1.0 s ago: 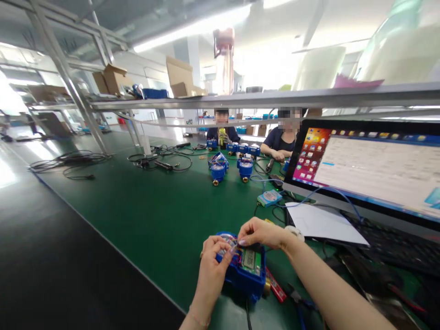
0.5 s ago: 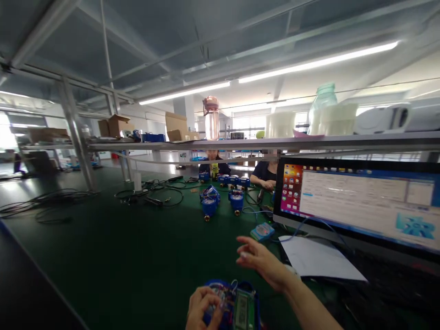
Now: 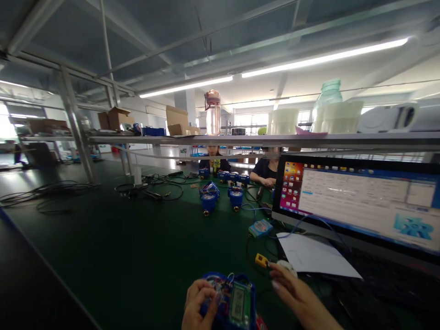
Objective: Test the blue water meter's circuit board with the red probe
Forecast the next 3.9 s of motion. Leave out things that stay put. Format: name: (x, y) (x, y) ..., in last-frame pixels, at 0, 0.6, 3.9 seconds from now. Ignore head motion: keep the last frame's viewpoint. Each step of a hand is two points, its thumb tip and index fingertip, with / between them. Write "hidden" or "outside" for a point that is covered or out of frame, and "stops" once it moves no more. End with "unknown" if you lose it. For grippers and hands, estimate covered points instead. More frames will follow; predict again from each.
open blue water meter: (230, 302) (226, 321) (196, 311)
red lighter-like probe: (261, 324) hidden outside
left hand: (216, 291)/(218, 300) (214, 287)/(210, 295) outside/(157, 318)
right hand: (274, 283)/(266, 265) outside/(250, 296) outside

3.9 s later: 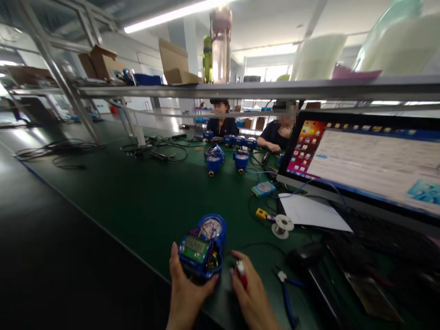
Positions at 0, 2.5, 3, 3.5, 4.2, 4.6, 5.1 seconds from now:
open blue water meter: (203, 247) (222, 226) (222, 226) (222, 226) (222, 229) (227, 229) (227, 228)
red lighter-like probe: (242, 274) (269, 258) (268, 250) (267, 240) (240, 215) (244, 212) (244, 209)
left hand: (211, 274)/(171, 249) (186, 234)/(186, 232) unknown
right hand: (232, 274)/(227, 263) (276, 258)/(269, 252) unknown

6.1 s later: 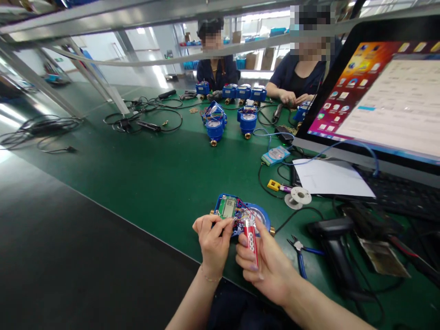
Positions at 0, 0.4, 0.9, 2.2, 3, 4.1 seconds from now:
red lighter-like probe: (252, 242) (246, 240) (258, 241) (241, 253) (243, 250) (244, 249)
left hand: (230, 222)/(231, 221) (230, 221)/(231, 221) (229, 221)/(231, 221) (224, 231)/(225, 230) stops
right hand: (250, 220)/(244, 243) (242, 225)/(243, 243) (254, 224)/(253, 244) (235, 233)/(237, 253) (238, 229)/(241, 254) (239, 228)/(240, 248)

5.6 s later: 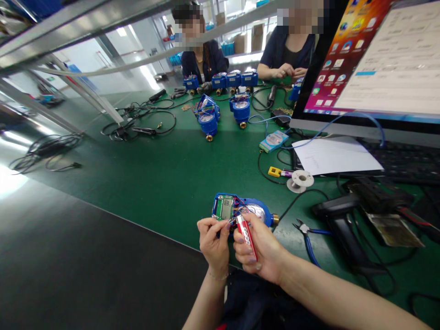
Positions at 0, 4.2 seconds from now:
red lighter-like probe: (246, 238) (289, 214)
left hand: (226, 223)/(227, 222) (234, 223)/(214, 197)
right hand: (241, 217)/(242, 240) (283, 214)/(277, 202)

